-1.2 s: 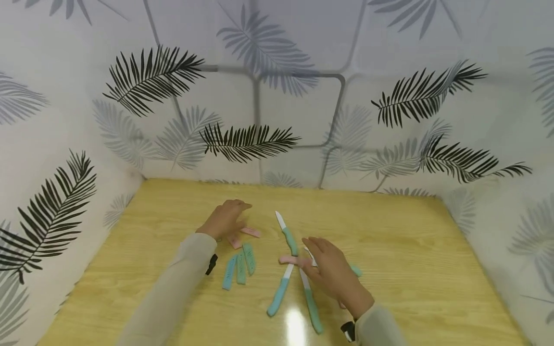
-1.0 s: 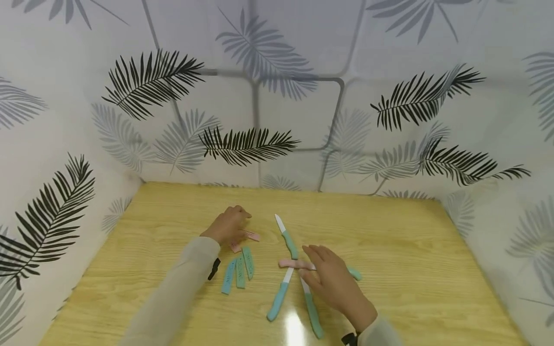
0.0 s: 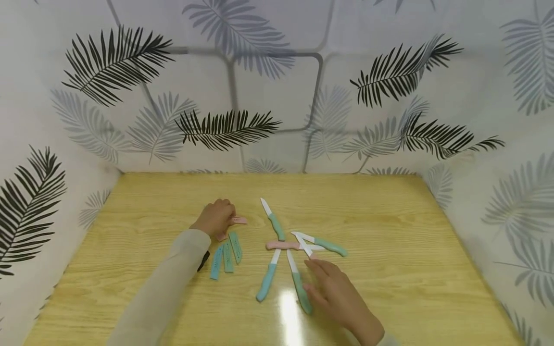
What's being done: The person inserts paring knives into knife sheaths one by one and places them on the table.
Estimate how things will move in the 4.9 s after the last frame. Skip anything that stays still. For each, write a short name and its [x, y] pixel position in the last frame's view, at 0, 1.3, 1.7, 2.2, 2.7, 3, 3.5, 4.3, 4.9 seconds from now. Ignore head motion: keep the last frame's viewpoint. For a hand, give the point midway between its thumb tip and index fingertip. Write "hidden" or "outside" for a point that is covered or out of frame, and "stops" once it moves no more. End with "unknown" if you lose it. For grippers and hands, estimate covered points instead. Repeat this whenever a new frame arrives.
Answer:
pink knife sheath: [237, 220] [229, 212] [224, 222] [220, 233] [222, 236] [222, 235] [222, 236] [220, 238] [227, 241]
pink paring knife: [307, 250] [307, 250] [307, 257] [308, 257] [308, 257] [309, 257] [308, 256] [308, 253] [292, 249]
left hand: [238, 220] [231, 209] [227, 218] [224, 229] [224, 232] [225, 231] [226, 231] [223, 231] [231, 233]
right hand: [305, 266] [304, 252] [309, 251] [311, 256] [309, 256] [310, 255] [312, 252] [310, 248] [297, 243]

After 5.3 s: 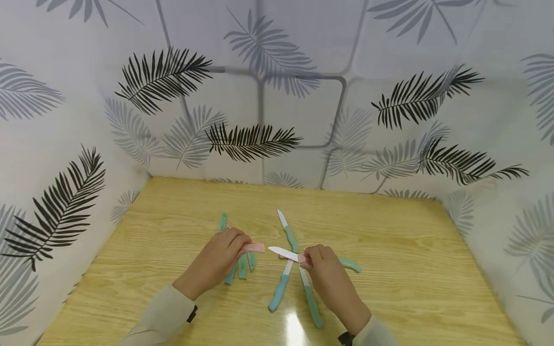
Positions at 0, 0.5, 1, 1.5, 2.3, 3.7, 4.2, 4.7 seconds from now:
pink knife sheath: [253, 247] [256, 251] [257, 254] [261, 256] [272, 261] [312, 238] [383, 261] [391, 277]
pink paring knife: [299, 258] [299, 261] [297, 263] [296, 264] [291, 265] [327, 256] [393, 281] [401, 296]
left hand: [254, 242] [257, 245] [258, 247] [262, 247] [273, 253] [262, 240] [259, 253] [256, 256]
right hand: [303, 253] [301, 257] [298, 259] [297, 260] [293, 259] [326, 253] [385, 277] [394, 294]

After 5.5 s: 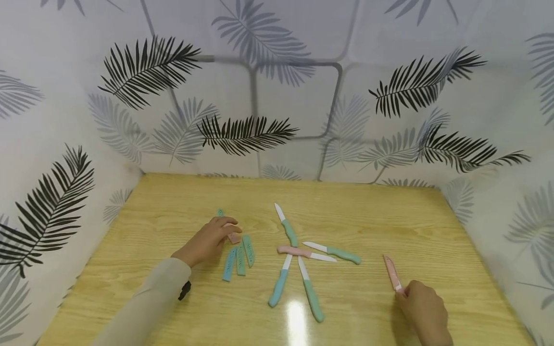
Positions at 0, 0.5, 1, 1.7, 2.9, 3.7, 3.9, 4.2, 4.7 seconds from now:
pink knife sheath: [233, 236] [233, 236] [232, 235] [231, 234] [225, 236] [214, 251] [215, 253] stops
pink paring knife: [305, 254] [305, 254] [305, 254] [305, 254] [305, 254] [280, 258] [277, 256] [273, 256] [272, 254]
left hand: [240, 229] [239, 229] [238, 230] [240, 234] [241, 228] [236, 239] [237, 241] stops
right hand: [393, 288] [394, 288] [389, 276] [369, 273] [335, 268] [299, 248] [294, 247] [287, 245] [287, 245]

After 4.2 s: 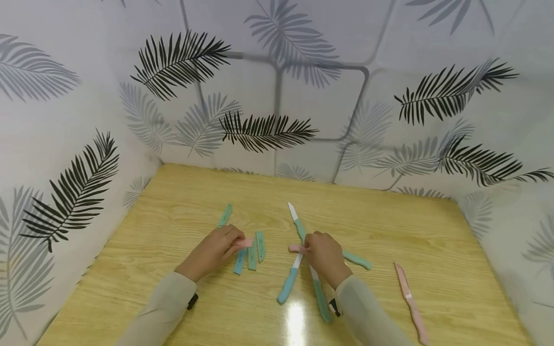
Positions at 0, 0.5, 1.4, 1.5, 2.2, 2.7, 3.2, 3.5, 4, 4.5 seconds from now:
pink paring knife: [299, 249] [298, 249] [298, 255] [299, 254] [308, 235] [307, 234] [301, 235] [304, 236] [297, 238] [294, 238]
green paring knife: [350, 257] [350, 257] [346, 253] [347, 252] hidden hidden hidden hidden [349, 235] [349, 235]
right hand: [300, 244] [299, 245] [302, 249] [303, 249] [309, 235] [305, 231] [308, 232] [312, 234] [308, 237] [306, 237]

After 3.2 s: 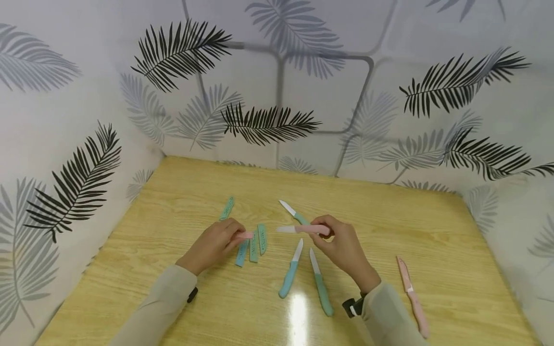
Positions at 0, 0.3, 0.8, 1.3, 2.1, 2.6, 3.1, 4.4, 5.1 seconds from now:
pink knife sheath: [244, 235] [243, 230] [247, 230] [248, 230] [246, 224] [247, 224] [248, 227] [259, 228] [262, 230]
pink paring knife: [303, 229] [305, 230] [299, 232] [296, 232] [294, 230] [295, 229] [293, 231] [288, 232] [287, 233]
left hand: [249, 232] [249, 227] [252, 228] [254, 228] [251, 223] [252, 224] [254, 225] [263, 224] [266, 225]
right hand: [309, 226] [313, 228] [309, 231] [307, 231] [307, 229] [307, 229] [304, 230] [299, 232] [297, 232]

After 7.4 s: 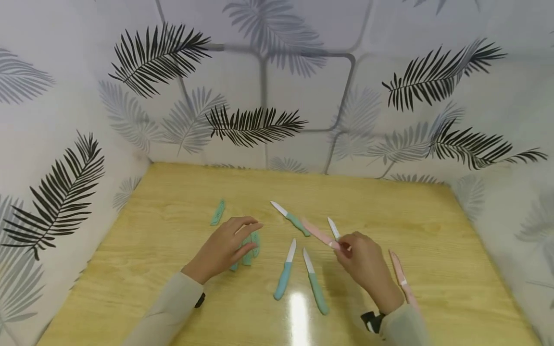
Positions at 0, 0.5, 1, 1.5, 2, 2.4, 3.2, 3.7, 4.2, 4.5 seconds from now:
pink knife sheath: [316, 232] [408, 253] [414, 268] [410, 265] stops
pink paring knife: [338, 247] [425, 279] [429, 292] [423, 286] stops
left hand: [263, 231] [262, 234] [263, 235] [264, 238] [259, 240] [254, 242] [245, 247] [240, 251] stops
right hand: [332, 243] [413, 273] [418, 286] [417, 282] [413, 280] [400, 261] [342, 255] [337, 259] [336, 260] [332, 262]

